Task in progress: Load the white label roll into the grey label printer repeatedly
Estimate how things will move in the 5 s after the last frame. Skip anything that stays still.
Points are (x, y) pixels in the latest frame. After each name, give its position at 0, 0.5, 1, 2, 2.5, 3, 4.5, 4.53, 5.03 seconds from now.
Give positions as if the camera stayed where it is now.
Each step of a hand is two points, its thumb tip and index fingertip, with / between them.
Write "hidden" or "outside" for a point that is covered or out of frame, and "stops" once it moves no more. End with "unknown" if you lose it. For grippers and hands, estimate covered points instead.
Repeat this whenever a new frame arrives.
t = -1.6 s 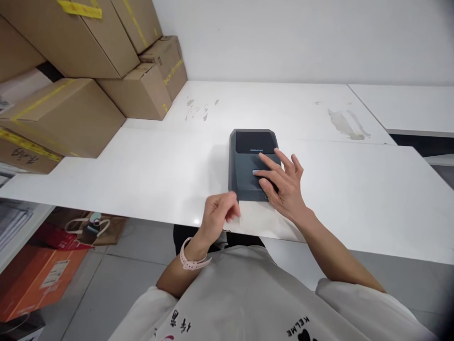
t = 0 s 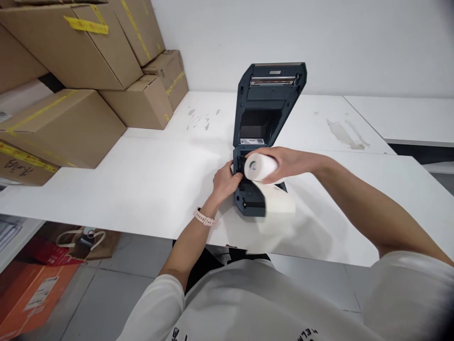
grey label printer: (260, 145) (259, 151) (259, 150) (260, 149) (271, 175) (263, 182) (265, 178) (267, 175) (262, 144)
white label roll: (260, 168) (299, 172) (300, 155) (255, 167) stops
left hand: (238, 175)/(237, 162) (238, 175)/(238, 162) (237, 174)/(236, 161) (237, 175)/(237, 162) (221, 154)/(222, 153) (274, 162)/(258, 142) (242, 203)/(232, 181) (243, 199)/(232, 176) (242, 174)/(234, 162)
right hand: (261, 180)/(247, 158) (294, 181)/(294, 158) (280, 164)/(279, 145) (319, 34)/(291, 48) (285, 172)/(268, 151) (269, 199)/(251, 184) (300, 202)/(296, 178) (303, 198)/(299, 172) (285, 97)/(307, 64)

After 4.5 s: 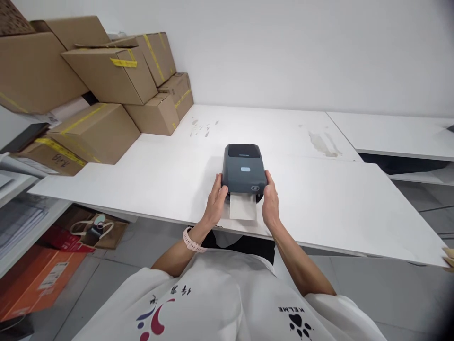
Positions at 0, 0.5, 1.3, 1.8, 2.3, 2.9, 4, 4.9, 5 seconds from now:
grey label printer: (244, 169) (244, 148) (242, 151) (244, 153) (244, 158) (245, 156) (241, 178) stops
white label roll: (241, 166) (241, 166) (259, 161) (291, 188) (265, 172) (242, 178) hidden hidden hidden
left hand: (225, 183)/(221, 170) (230, 170)/(225, 161) (227, 171)/(228, 166) (227, 173)/(228, 169) (226, 180)/(229, 172) (226, 181)/(228, 171) (221, 163)/(221, 154) (222, 208)/(219, 222) (233, 219)/(220, 231)
right hand: (267, 184)/(268, 168) (256, 116)/(272, 95) (255, 170)/(250, 143) (279, 195)/(300, 173) (256, 183)/(257, 163) (243, 187)/(237, 171) (251, 177)/(241, 174) (257, 194)/(252, 188) (256, 195)/(250, 190)

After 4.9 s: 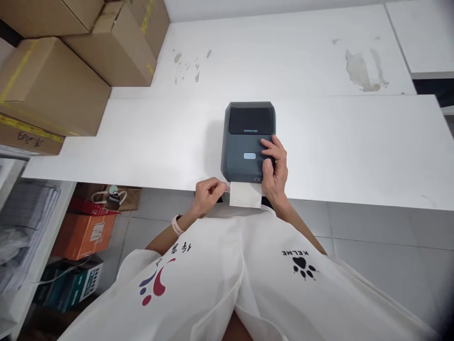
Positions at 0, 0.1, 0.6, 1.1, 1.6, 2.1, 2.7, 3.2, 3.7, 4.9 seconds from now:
grey label printer: (249, 142) (249, 144) (249, 142) (250, 142) (249, 110) (251, 107) (250, 113) (251, 110) (252, 106) (250, 141)
white label roll: hidden hidden hidden hidden (247, 136) (246, 138) (308, 150) (274, 130) (246, 136) hidden
left hand: (226, 180)/(223, 194) (239, 191)/(226, 204) (230, 173)/(220, 194) (215, 166)/(223, 147) (230, 143)/(224, 131) (227, 145)/(228, 134) (227, 146)/(229, 133) (229, 145)/(226, 132) (229, 146)/(226, 133) (245, 143)/(238, 116)
right hand: (268, 162)/(261, 154) (267, 163)/(260, 158) (255, 165)/(248, 158) (268, 179)/(274, 145) outside (238, 148)/(235, 124) (296, 157)/(314, 132) (263, 140)/(270, 114) (238, 135)/(237, 125) (255, 150)/(255, 121)

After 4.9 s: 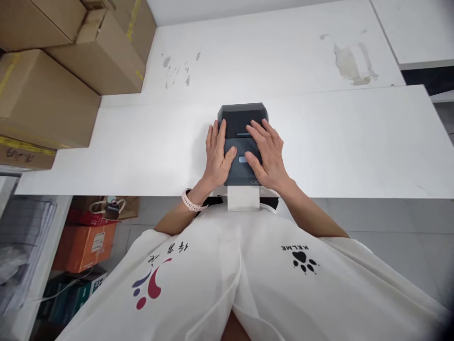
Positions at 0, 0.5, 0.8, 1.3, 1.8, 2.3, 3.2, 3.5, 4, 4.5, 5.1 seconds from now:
grey label printer: (243, 145) (244, 148) (243, 148) (244, 146) (242, 120) (241, 111) (241, 116) (241, 115) (244, 104) (242, 110) (242, 114)
white label roll: hidden hidden hidden hidden (240, 139) (240, 139) (301, 146) (298, 145) (238, 129) (240, 139) (241, 140)
left hand: (237, 148)/(228, 121) (245, 202)/(227, 210) (234, 194)/(225, 216) (219, 179)/(215, 155) (219, 137)/(212, 117) (220, 150)/(219, 129) (220, 150)/(218, 129) (220, 150)/(219, 130) (221, 149)/(219, 130) (220, 150)/(219, 130) (235, 157)/(233, 138)
right hand: (248, 154)/(246, 126) (257, 161)/(245, 159) (255, 162)/(241, 161) (263, 181)/(272, 155) (267, 100)/(314, 32) (247, 88)/(247, 52) (288, 157)/(301, 132) (284, 153)/(297, 131) (236, 145)/(232, 117) (227, 148)/(224, 132) outside

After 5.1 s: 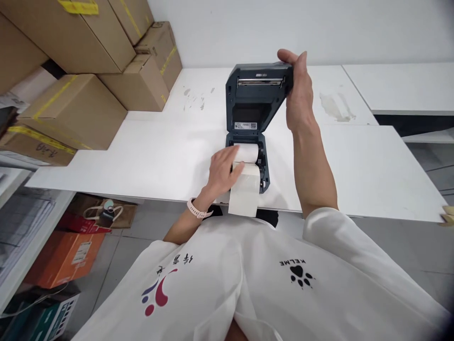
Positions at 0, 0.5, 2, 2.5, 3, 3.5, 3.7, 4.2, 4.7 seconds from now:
grey label printer: (250, 129) (248, 158) (247, 156) (251, 144) (248, 128) (248, 128) (248, 130) (249, 128) (248, 127)
white label roll: (246, 153) (246, 153) (246, 153) (246, 153) (246, 153) (244, 151) (275, 143) (242, 151) (251, 146)
left hand: (242, 163)/(241, 148) (216, 174)/(224, 182) (214, 170)/(221, 170) (218, 158)/(224, 141) (227, 158)/(225, 141) stops
right hand: (305, 47)/(277, 52) (256, 175)/(261, 154) (257, 176)/(257, 165) (274, 168)/(289, 139) (267, 78)/(294, 33) (239, 162)/(233, 142) (271, 145)/(255, 122) (244, 162)/(232, 140) (253, 161)/(242, 134)

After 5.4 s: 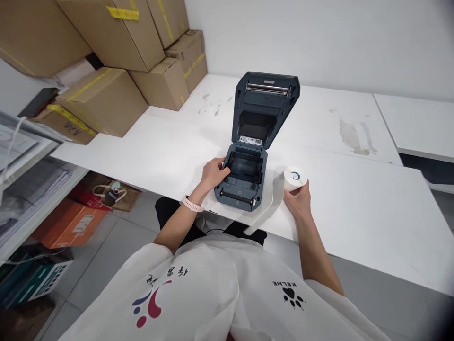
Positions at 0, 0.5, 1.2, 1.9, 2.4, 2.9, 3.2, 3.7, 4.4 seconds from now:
grey label printer: (250, 147) (250, 149) (249, 145) (238, 161) (244, 174) (245, 174) (244, 174) (244, 174) (250, 145)
white label roll: (295, 180) (274, 175) (245, 167) stops
left hand: (227, 169)/(230, 164) (225, 171)/(231, 168) (225, 171)/(224, 173) (220, 162)/(222, 155) (237, 182)/(234, 164) (225, 215)/(221, 218) (227, 217)/(214, 227) (220, 186)/(221, 172) (229, 171)/(225, 159)

